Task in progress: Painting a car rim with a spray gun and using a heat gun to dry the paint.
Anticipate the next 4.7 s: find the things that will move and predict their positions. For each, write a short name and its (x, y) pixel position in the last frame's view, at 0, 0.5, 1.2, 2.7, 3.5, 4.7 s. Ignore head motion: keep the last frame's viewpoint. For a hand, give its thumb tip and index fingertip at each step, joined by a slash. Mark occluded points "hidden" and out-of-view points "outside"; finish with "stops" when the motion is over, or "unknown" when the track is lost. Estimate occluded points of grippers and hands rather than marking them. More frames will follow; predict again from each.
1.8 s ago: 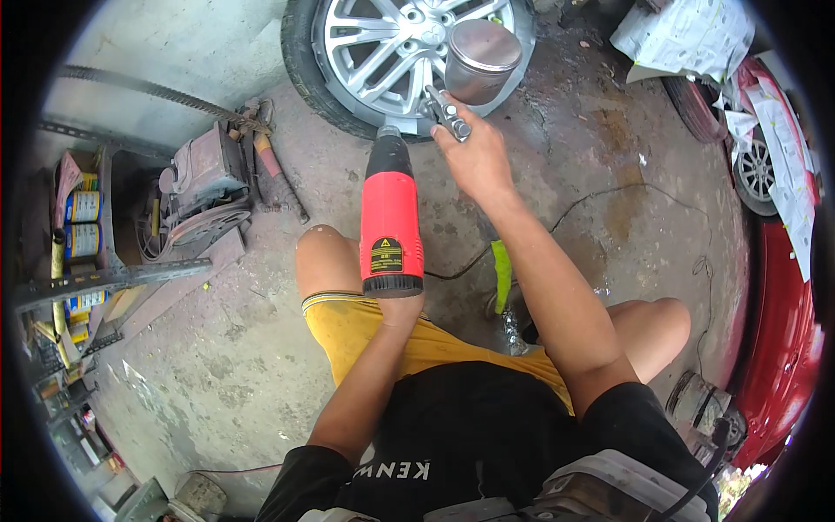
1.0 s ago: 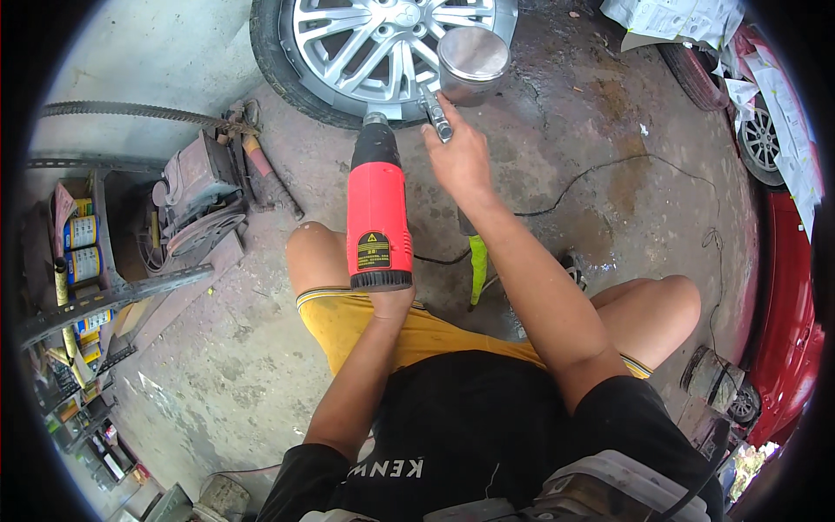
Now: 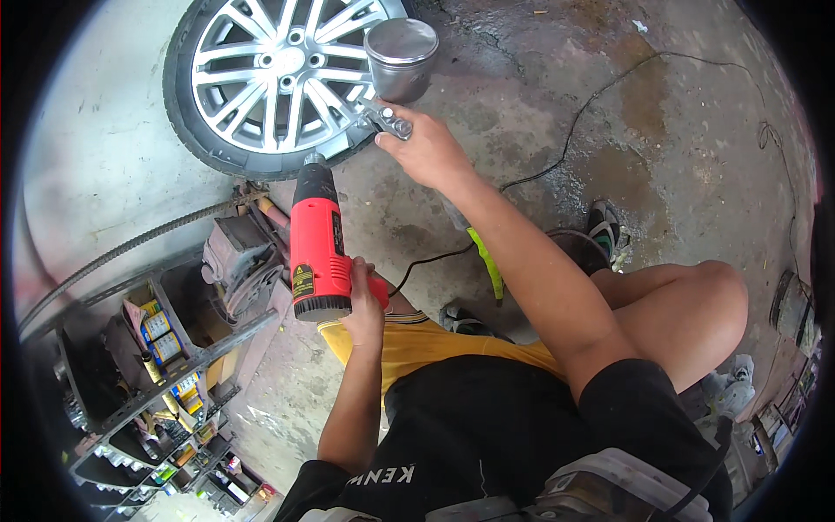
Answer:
red and black heat gun: (318, 241) (322, 241) (335, 244) (362, 227) (363, 226) (317, 201)
metal paint spray gun with cup: (386, 104) (418, 89) (419, 95) (420, 92) (409, 27) (362, 77)
left hand: (358, 259)/(362, 265) (360, 265)/(365, 271) (372, 270)/(372, 272) (394, 253)/(390, 253) (402, 251)/(398, 252) (354, 216)/(355, 223)
right hand: (379, 139)/(378, 104) (400, 118)/(405, 89) (396, 126)/(404, 99) (397, 121)/(409, 85) (390, 51)/(396, 51) (346, 112)/(358, 73)

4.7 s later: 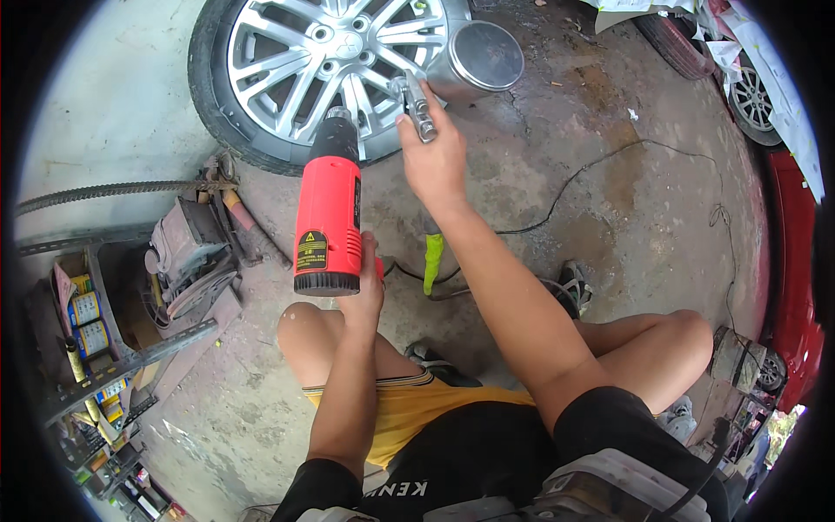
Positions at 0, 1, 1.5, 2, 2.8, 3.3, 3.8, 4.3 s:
red and black heat gun: (330, 206) (343, 197) (351, 198) (366, 194) (366, 188) (388, 187) (382, 187) (372, 198)
metal paint spray gun with cup: (431, 94) (456, 89) (458, 76) (479, 82) (528, 68) (484, 61) (510, 39) (492, 37)
left hand: (369, 233)/(366, 242) (379, 229)/(377, 235) (385, 228)/(385, 234) (396, 228)/(393, 232) (392, 222)/(389, 224) (411, 220)/(399, 219) (406, 224)/(397, 227) (396, 233)/(390, 241)
right hand: (402, 121)/(424, 87) (431, 111)/(450, 82) (435, 94)/(448, 70) (450, 100)/(466, 76) (501, 77)/(500, 78) (475, 80)/(471, 56) (489, 63)/(494, 42) (473, 52)/(474, 36)

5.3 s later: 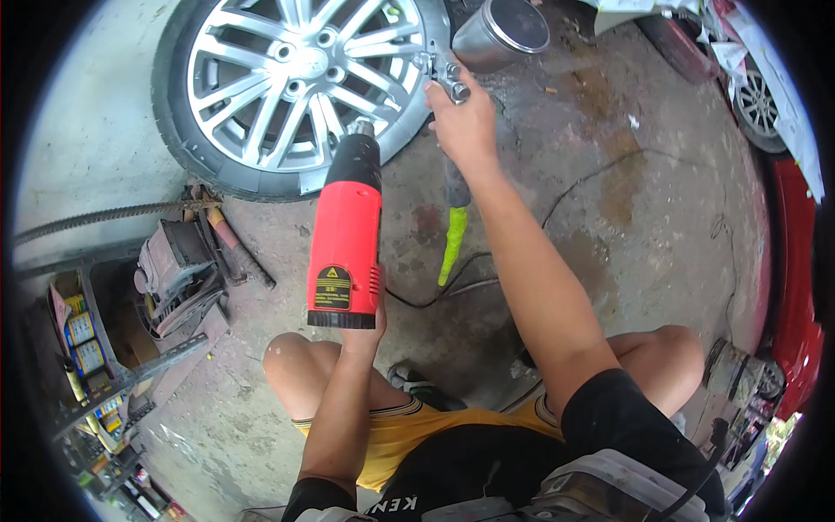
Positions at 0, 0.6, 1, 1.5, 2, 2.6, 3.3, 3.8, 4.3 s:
red and black heat gun: (347, 227) (347, 249) (370, 210) (371, 191) (363, 192) (377, 213) (348, 217) (367, 211) (384, 195)
metal paint spray gun with cup: (457, 70) (474, 81) (470, 44) (478, 37) (489, 41) outside (454, 40) (479, 23) (424, 10)
left hand: (376, 270)/(373, 272) (373, 280)/(377, 286) (390, 257)/(384, 259) (391, 234)/(376, 217) (385, 235)/(372, 224) (390, 256)/(377, 240) (372, 260)/(368, 265) (387, 254)/(379, 248) (408, 240)/(367, 206)
right hand: (425, 85)/(444, 59) (455, 88)/(478, 63) (452, 60)/(459, 39) (454, 60)/(465, 35) (456, 68)/(466, 44) (447, 9)/outside (432, 62)/(435, 45) (452, 42)/(467, 13) (409, 47)/(421, 7)

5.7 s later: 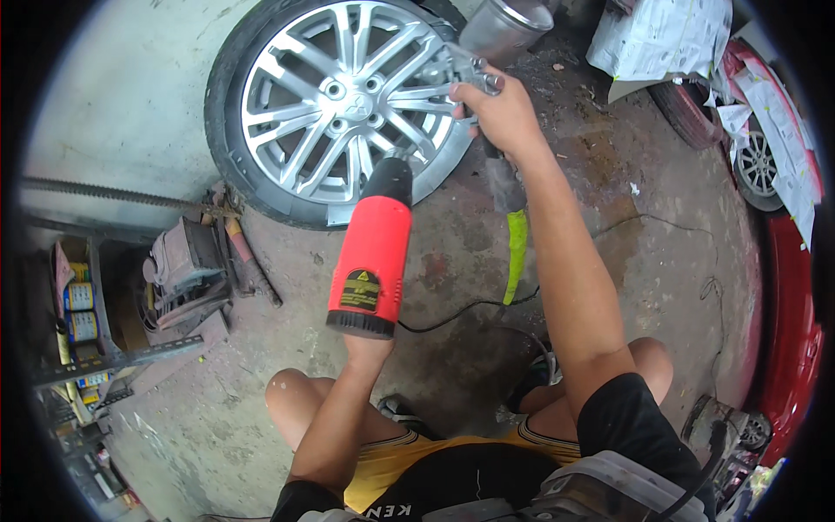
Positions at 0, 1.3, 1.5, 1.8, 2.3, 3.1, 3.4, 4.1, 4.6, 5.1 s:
red and black heat gun: (376, 244) (365, 247) (362, 245) (354, 250) (355, 243) (358, 236) (352, 239) (335, 246) (328, 243) (343, 232)
metal paint spray gun with cup: (479, 68) (455, 45) (457, 43) (456, 58) (455, 33) outside outside (444, 15) (389, 24) (367, 20)
left hand: (391, 286)/(381, 272) (388, 282)/(386, 287) (386, 283)/(384, 289) (380, 285)/(379, 291) (380, 283)/(380, 287) (381, 283)/(374, 279) (375, 288)/(369, 280) (371, 278)/(373, 288) (366, 273)/(372, 290) (372, 277)/(369, 274)
right hand: (456, 87)/(456, 75) (436, 64)/(453, 31) (436, 62)/(451, 28) (441, 75)/(447, 46) (439, 58)/(442, 33) (394, 19)/outside (388, 17)/outside (425, 43)/(422, 20) (369, 51)/(373, 17) (359, 52)/(364, 10)

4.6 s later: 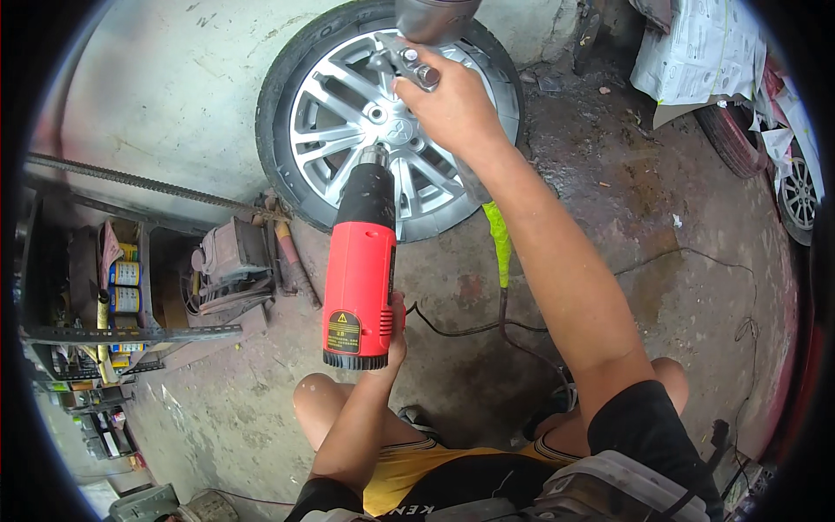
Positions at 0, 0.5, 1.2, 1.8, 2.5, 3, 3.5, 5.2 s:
red and black heat gun: (361, 258) (377, 248) (367, 251) (359, 244) (362, 250) (358, 253) stops
metal paint spray gun with cup: (415, 57) (391, 56) (366, 45) (412, 43) (469, 85) (454, 119) (413, 114) (386, 59)
left hand: (393, 288)/(398, 305) (400, 293)/(398, 290) (405, 297)/(354, 262) (384, 285)/(372, 271) (389, 288)/(388, 293) (392, 290)/(388, 282) (384, 293)/(383, 288) (382, 288)/(376, 292)
right hand: (396, 85)/(401, 49) (384, 87)/(388, 45) (365, 71)/(365, 40) (397, 75)/(408, 70) (450, 117)/(452, 104) (429, 152)/(442, 110) (386, 146)/(395, 102) (360, 86)/(369, 78)

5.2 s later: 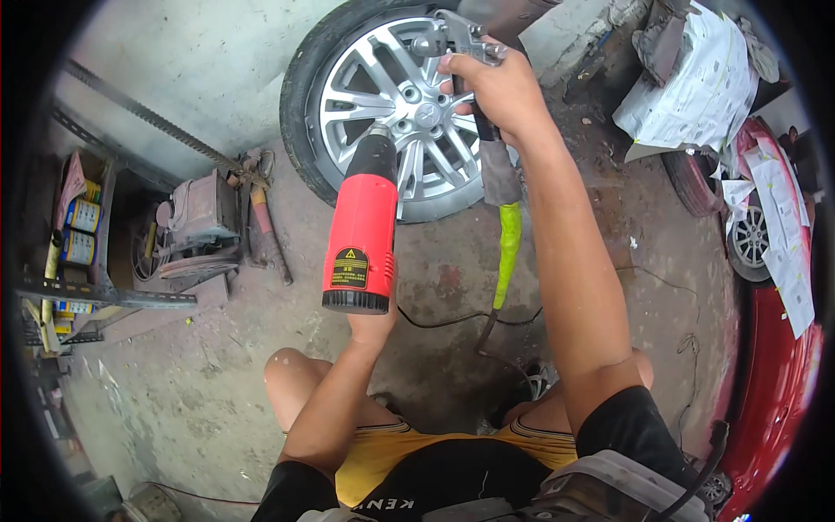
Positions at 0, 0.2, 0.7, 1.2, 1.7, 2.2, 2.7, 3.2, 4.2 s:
red and black heat gun: (365, 219) (373, 222) (373, 231) (347, 235) (346, 230) (361, 218) (350, 233) (353, 235) (322, 267)
metal paint spray gun with cup: (475, 47) (495, 89) (460, 93) (418, 79) (436, 61) (385, 89) (375, 120) (351, 88) (401, 173)
left hand: (389, 259)/(381, 263) (394, 265)/(386, 270) (398, 271)/(387, 274) (375, 274)/(368, 278) (373, 269)/(365, 271) (379, 256)/(364, 234) (375, 276)/(360, 256) (373, 272)/(358, 254) (358, 303)/(352, 294)
right hand: (445, 60)/(448, 57) (469, 106)/(470, 99) (433, 122)/(443, 87) (396, 110)/(404, 82) (417, 87)/(424, 84) (379, 135)/(379, 90) (362, 158)/(371, 111) (345, 122)/(348, 85) (377, 198)/(396, 159)

